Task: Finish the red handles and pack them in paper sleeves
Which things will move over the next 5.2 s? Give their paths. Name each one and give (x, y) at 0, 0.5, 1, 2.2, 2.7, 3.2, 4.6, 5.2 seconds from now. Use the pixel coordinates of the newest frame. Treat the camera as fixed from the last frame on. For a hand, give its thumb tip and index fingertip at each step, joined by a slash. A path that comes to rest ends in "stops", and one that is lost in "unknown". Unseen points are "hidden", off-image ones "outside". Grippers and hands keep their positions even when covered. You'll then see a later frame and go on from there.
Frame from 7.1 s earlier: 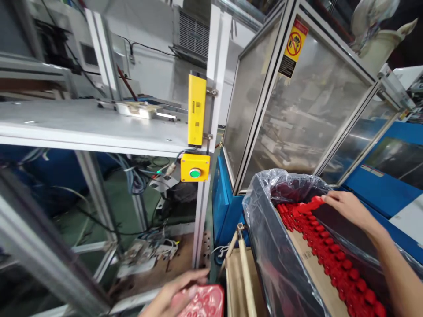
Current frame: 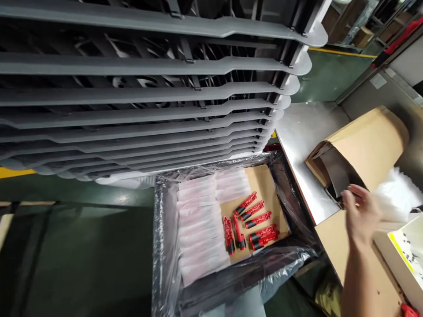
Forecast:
white paper sleeve: hidden (327, 173) (249, 233) (233, 249) (230, 236) (239, 207) (221, 209) (271, 192)
red handle with black grip: (258, 220) (258, 220) (258, 220) (258, 220) (258, 220) hidden (259, 206) (296, 232)
right hand: (340, 189)/(345, 187) (326, 183)/(325, 185) (252, 217)/(256, 219) (238, 254)/(227, 237) (241, 227)/(241, 222) (246, 219)/(246, 212) (257, 209)/(258, 212) (302, 244)/(305, 238)

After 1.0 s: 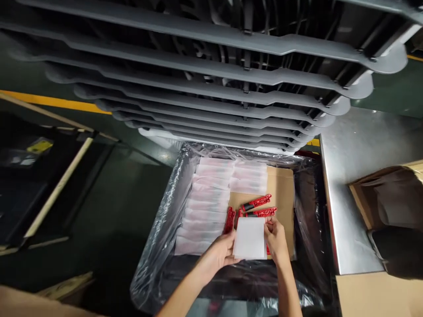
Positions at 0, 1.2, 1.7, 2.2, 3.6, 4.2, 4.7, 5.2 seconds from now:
white paper sleeve: (251, 239) (228, 246) (229, 229) (249, 204) (230, 198) (291, 202) (288, 208) (285, 228)
red handle with black grip: (263, 226) (263, 226) (263, 226) hidden (270, 211) (305, 263) (297, 263) (293, 256)
left hand: (239, 234)/(246, 239) (226, 250)/(227, 243) (212, 223)/(217, 211) (257, 212)/(259, 214) (244, 207)/(241, 203) (301, 220)/(296, 217) (296, 218)/(294, 219) (291, 235)/(291, 238)
right hand: (259, 222)/(263, 225) (231, 254)/(226, 230) (244, 226)/(246, 220) (253, 221)/(255, 212) (267, 214)/(267, 217) (312, 286)/(317, 279) (307, 275)/(308, 267) (296, 252)/(304, 252)

